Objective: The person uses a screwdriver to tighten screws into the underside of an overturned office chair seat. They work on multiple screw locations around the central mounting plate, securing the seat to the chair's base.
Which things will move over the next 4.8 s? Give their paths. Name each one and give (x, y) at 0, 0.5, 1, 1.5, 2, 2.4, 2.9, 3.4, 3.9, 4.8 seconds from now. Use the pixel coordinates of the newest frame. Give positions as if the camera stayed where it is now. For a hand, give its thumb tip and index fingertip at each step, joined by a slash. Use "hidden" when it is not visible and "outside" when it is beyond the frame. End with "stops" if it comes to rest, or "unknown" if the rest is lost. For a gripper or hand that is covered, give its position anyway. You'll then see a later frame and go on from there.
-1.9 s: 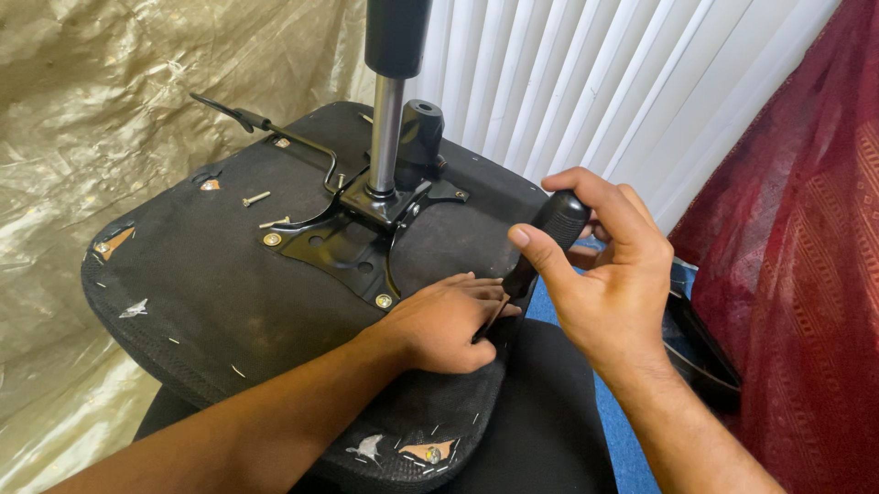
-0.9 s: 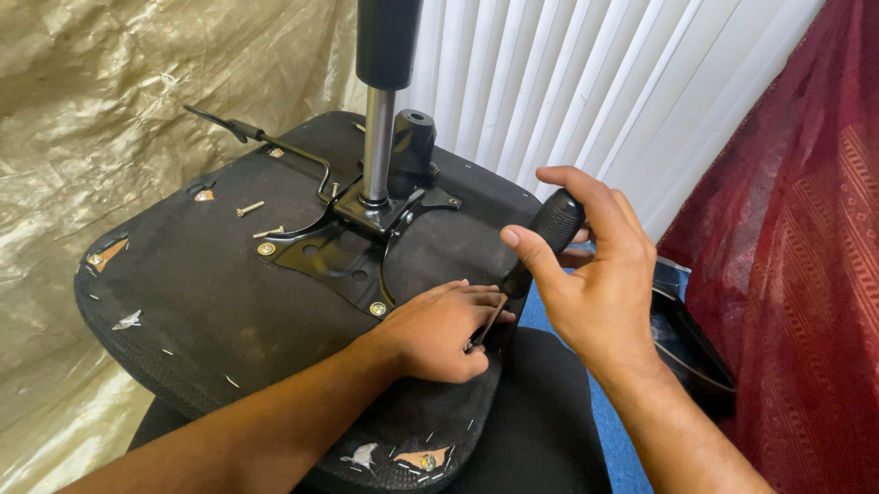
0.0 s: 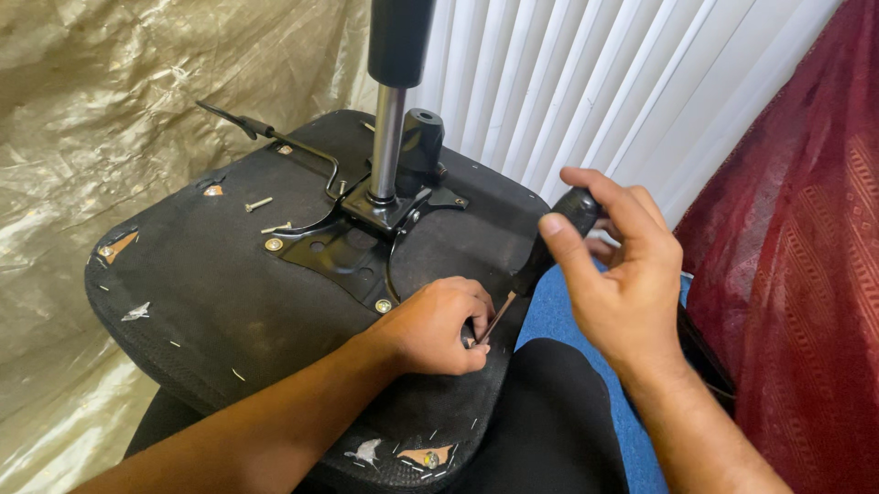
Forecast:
black-handled screwdriver: (544, 251) (555, 255) (532, 247) (536, 251) (530, 247) (522, 253) (535, 249) (538, 251) (533, 247) (540, 251)
left hand: (481, 350)/(471, 337) (485, 345)/(480, 334) (477, 342)/(476, 336) (487, 342)/(482, 332) (484, 337)/(481, 334) (490, 341)/(487, 332) (490, 340)/(490, 334) (488, 345)/(489, 334) (487, 341)/(496, 332) (495, 338)/(499, 332)
right hand: (547, 223)/(564, 176) (549, 226)/(580, 177) (535, 225)/(541, 158) (521, 214)/(546, 175) (541, 220)/(545, 156) (517, 227)/(539, 179) (556, 205)/(556, 164) (536, 218)/(551, 179) (549, 208)/(543, 169) (557, 224)/(544, 184)

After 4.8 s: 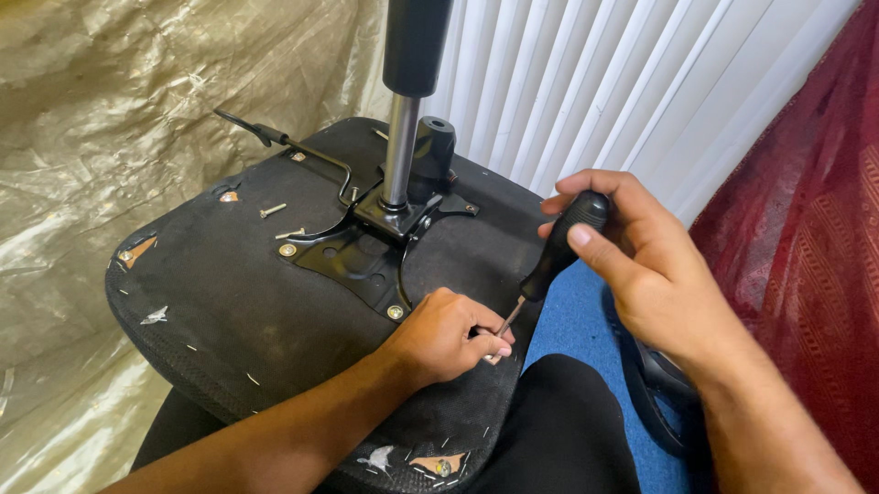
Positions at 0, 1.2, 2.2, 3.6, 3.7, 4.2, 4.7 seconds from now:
black-handled screwdriver: (554, 258) (544, 254) (541, 262) (525, 262) (527, 262) (524, 262) (533, 268)
left hand: (506, 344)/(509, 338) (501, 337)/(493, 332) (482, 354)/(493, 345) (487, 357)/(493, 345) stops
right hand: (571, 231)/(558, 191) (570, 222)/(547, 166) (529, 228)/(549, 186) (534, 232)/(518, 180) (527, 236)/(522, 189) (552, 234)/(517, 193) (527, 229)/(537, 202)

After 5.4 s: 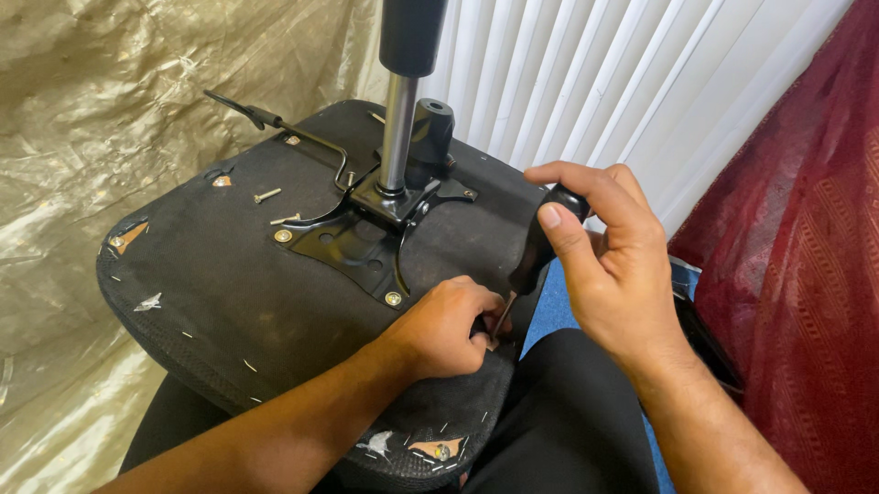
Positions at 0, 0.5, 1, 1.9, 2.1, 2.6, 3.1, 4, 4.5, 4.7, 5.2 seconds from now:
black-handled screwdriver: (536, 252) (538, 245) (548, 252) (543, 251) (538, 247) (545, 260) (535, 246) (544, 244) (556, 245) (556, 244) (549, 252)
left hand: (476, 334)/(493, 331) (490, 345)/(498, 333) (489, 341)/(495, 336) (473, 336)/(493, 335) (476, 335)/(495, 335) (483, 338)/(496, 334) (480, 337)/(498, 334) (490, 347)/(497, 335) (492, 343)/(501, 336) (491, 341)/(502, 337) (478, 337)/(501, 335)
right hand: (545, 211)/(536, 179) (551, 221)/(534, 172) (538, 209)/(559, 178) (558, 200)/(552, 166) (554, 209)/(551, 151) (528, 223)/(555, 188) (554, 215)/(549, 155) (553, 222)/(553, 163) (575, 205)/(578, 170) (580, 208)/(577, 164) (552, 204)/(558, 179)

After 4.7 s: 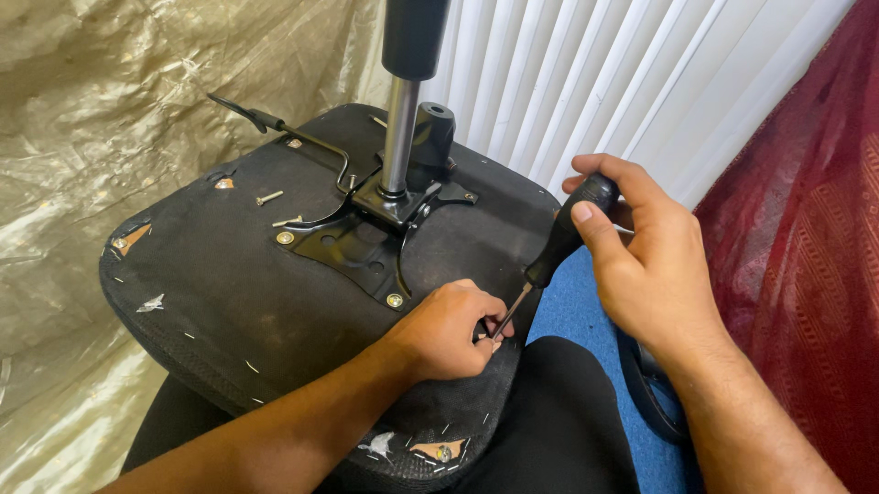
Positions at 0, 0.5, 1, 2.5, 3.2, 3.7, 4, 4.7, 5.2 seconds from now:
right hand: (582, 208)/(579, 165) (554, 205)/(560, 180) (546, 213)/(546, 174) (540, 212)/(566, 181) (542, 224)/(551, 161) (547, 214)/(579, 178) (569, 206)/(572, 158) (571, 208)/(560, 153) (556, 199)/(571, 180)

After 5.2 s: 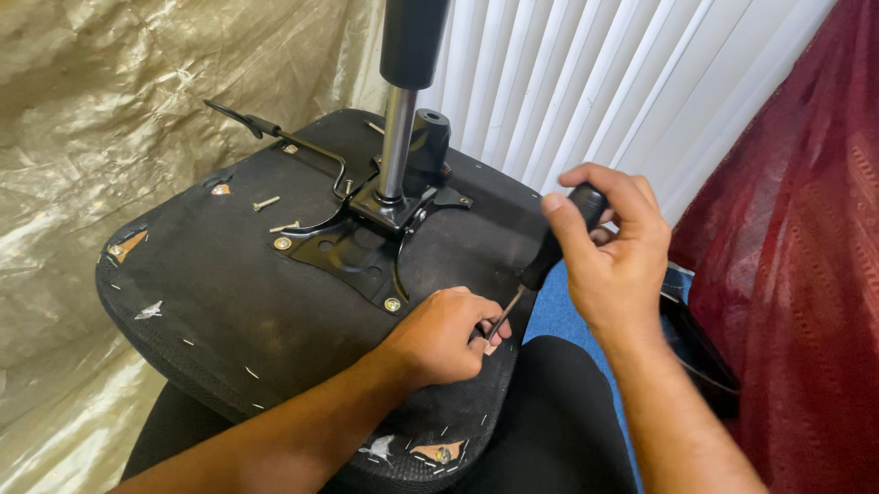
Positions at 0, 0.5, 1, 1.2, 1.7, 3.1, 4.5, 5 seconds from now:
black-handled screwdriver: (552, 248) (543, 246) (544, 251) (544, 239) (551, 246) (531, 248) (520, 260) (525, 273)
black office chair seat with gas lift: (325, 288) (325, 288) (328, 287) (329, 289) (331, 288) (404, 300) (394, 298) (394, 298)
left hand: (483, 341)/(498, 338) (483, 344)/(494, 340) (490, 344)/(496, 334) (489, 342)/(497, 334) (490, 347)/(495, 336) (484, 386)/(493, 365) (495, 380)/(490, 370) (484, 383)/(483, 371)
right hand: (551, 202)/(565, 183) (560, 209)/(551, 165) (547, 184)/(563, 174) (579, 204)/(560, 166) (543, 204)/(564, 181) (525, 232)/(510, 171) (519, 253)/(487, 186) (508, 235)/(508, 201)

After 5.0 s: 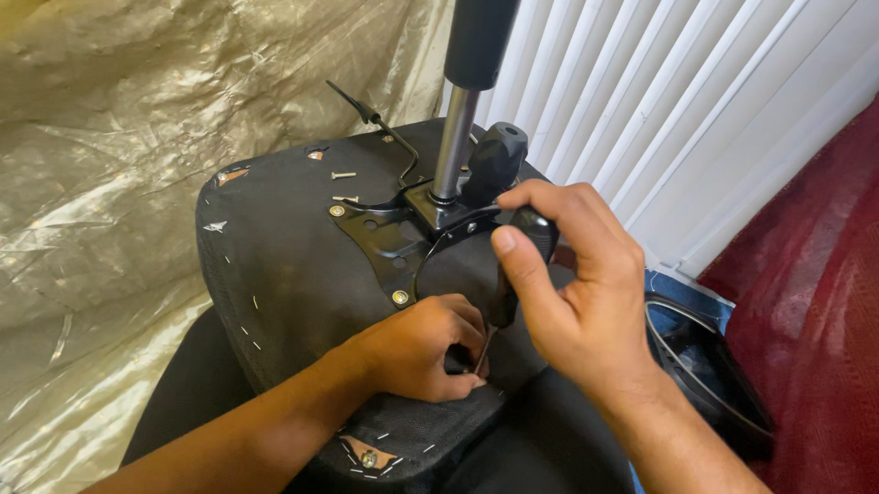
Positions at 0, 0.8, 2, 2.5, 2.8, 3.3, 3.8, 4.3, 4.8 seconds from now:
black-handled screwdriver: (515, 274) (516, 276) (522, 268) (534, 268) (522, 265) (528, 266) (536, 273) (530, 265) (535, 257)
right hand: (504, 231)/(511, 197) (537, 271)/(526, 197) (485, 240)/(516, 190) (516, 237)/(545, 195) (536, 257)/(529, 190) (526, 228)/(532, 185) (525, 235)/(552, 199) (529, 251)/(535, 178) (547, 220)/(542, 167)

